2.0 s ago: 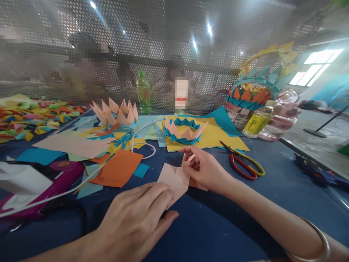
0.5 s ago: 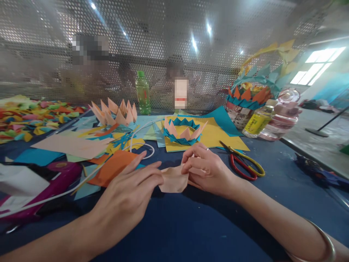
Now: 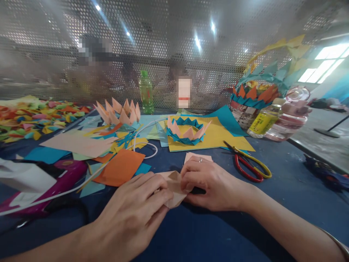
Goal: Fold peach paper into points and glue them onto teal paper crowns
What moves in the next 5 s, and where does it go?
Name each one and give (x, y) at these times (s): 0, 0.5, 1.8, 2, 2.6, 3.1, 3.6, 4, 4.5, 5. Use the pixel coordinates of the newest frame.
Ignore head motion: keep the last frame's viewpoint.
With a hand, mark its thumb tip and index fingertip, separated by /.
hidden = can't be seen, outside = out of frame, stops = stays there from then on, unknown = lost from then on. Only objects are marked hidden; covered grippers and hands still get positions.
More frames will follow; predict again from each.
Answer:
left hand: (165, 199)/(176, 201) (157, 188)/(174, 196) (167, 188)/(168, 202) (171, 186)/(171, 195) (169, 188)/(171, 196) (153, 209)/(177, 205) (152, 212)/(176, 206) (153, 215)/(180, 206) (154, 215)/(177, 209) (153, 211)/(179, 201)
right hand: (186, 196)/(187, 195) (201, 184)/(180, 184) (205, 191)/(184, 209) (204, 191)/(183, 210) (203, 194)/(185, 215) (204, 195)/(185, 213) (205, 189)/(185, 186) (182, 189)/(185, 189) (175, 189)/(182, 189) (177, 187)/(183, 188)

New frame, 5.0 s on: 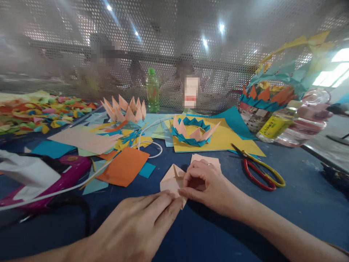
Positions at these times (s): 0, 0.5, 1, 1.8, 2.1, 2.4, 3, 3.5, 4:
left hand: (157, 216)/(184, 206) (177, 216)/(188, 202) (176, 216)/(186, 208) (180, 238)/(183, 209) (178, 237)/(180, 212) (183, 225)/(182, 211) (173, 190)/(172, 198) (174, 194)/(176, 197) (175, 189)/(173, 198)
right hand: (182, 190)/(188, 192) (179, 191)/(188, 192) (181, 192)/(188, 191) (183, 195)/(186, 178) (190, 181)/(191, 175) (185, 191)/(190, 188) (183, 201)/(189, 197) (183, 201)/(189, 196) (181, 203)/(190, 197)

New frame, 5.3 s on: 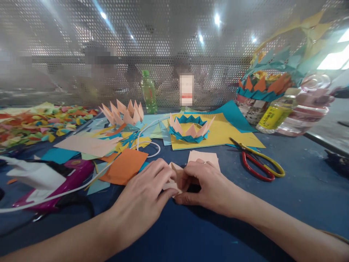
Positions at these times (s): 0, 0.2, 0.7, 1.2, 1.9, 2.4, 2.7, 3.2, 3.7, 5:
left hand: (171, 185)/(173, 187) (162, 197)/(175, 203) (159, 211)/(180, 202) (165, 213)/(178, 199) (149, 222)/(178, 201) (147, 214)/(167, 191) (143, 199)/(155, 182) (164, 169)/(182, 166) (169, 169)/(171, 171) (159, 214)/(163, 201)
right hand: (176, 201)/(185, 191) (178, 201)/(184, 190) (178, 200)/(185, 190) (181, 187)/(186, 190) (182, 191)/(185, 190) (177, 188)/(182, 188) (186, 165)/(186, 171) (183, 175)/(180, 179) (185, 174)/(182, 180) (180, 197)/(180, 205)

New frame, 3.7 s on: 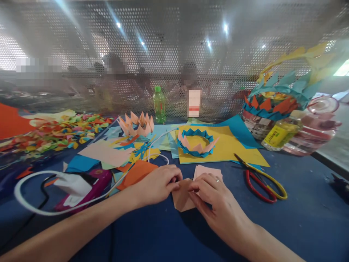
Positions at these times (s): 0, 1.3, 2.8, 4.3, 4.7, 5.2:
left hand: (178, 183)/(180, 185) (171, 226)/(174, 214) (176, 222)/(178, 217) (170, 216)/(173, 217) (169, 217)/(175, 216) (163, 216)/(173, 209)
right hand: (194, 191)/(190, 196) (188, 211)/(188, 219) (186, 202)/(195, 207) (194, 198)/(194, 190) (193, 183)/(188, 181) (191, 186)/(193, 183)

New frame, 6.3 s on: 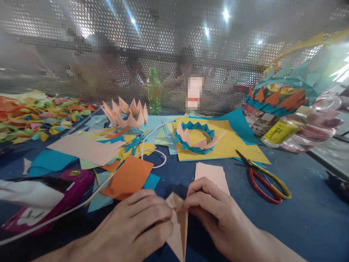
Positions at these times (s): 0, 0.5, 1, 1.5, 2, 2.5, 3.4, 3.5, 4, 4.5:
peach paper square with folded corners: (178, 222) (173, 216) (173, 217) (172, 218) (175, 220) (175, 220) (178, 218) stops
left hand: (159, 225)/(175, 230) (160, 238)/(172, 231) (163, 246)/(178, 233) (173, 236)/(174, 240) (171, 229)/(183, 230) (174, 231)/(185, 231) (174, 216)/(175, 232) (172, 216)/(172, 232) (172, 214)/(172, 230) (172, 213)/(172, 228)
right hand: (196, 205)/(184, 208) (185, 233)/(182, 226) (188, 226)/(176, 222) (186, 228)/(189, 239) (191, 229)/(199, 240) (191, 228)/(197, 236) (196, 219)/(197, 233) (197, 219)/(198, 232) (201, 223)/(197, 226) (198, 222)/(197, 223)

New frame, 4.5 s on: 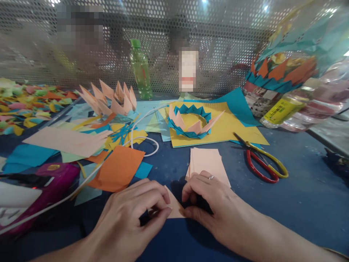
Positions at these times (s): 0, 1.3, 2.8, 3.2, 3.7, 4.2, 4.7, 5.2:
peach paper square with folded corners: (172, 205) (174, 206) (166, 204) (162, 204) (161, 204) (162, 202) (167, 208) (160, 208)
left hand: (163, 201)/(163, 216) (165, 204)/(164, 219) (153, 213)/(172, 210) unknown
right hand: (192, 206)/(190, 209) (196, 211)/(190, 211) (181, 207)/(176, 211) (179, 207)/(174, 216) (180, 208)/(170, 214) (181, 208)/(178, 219) (180, 208)/(174, 219) (179, 212)/(168, 217)

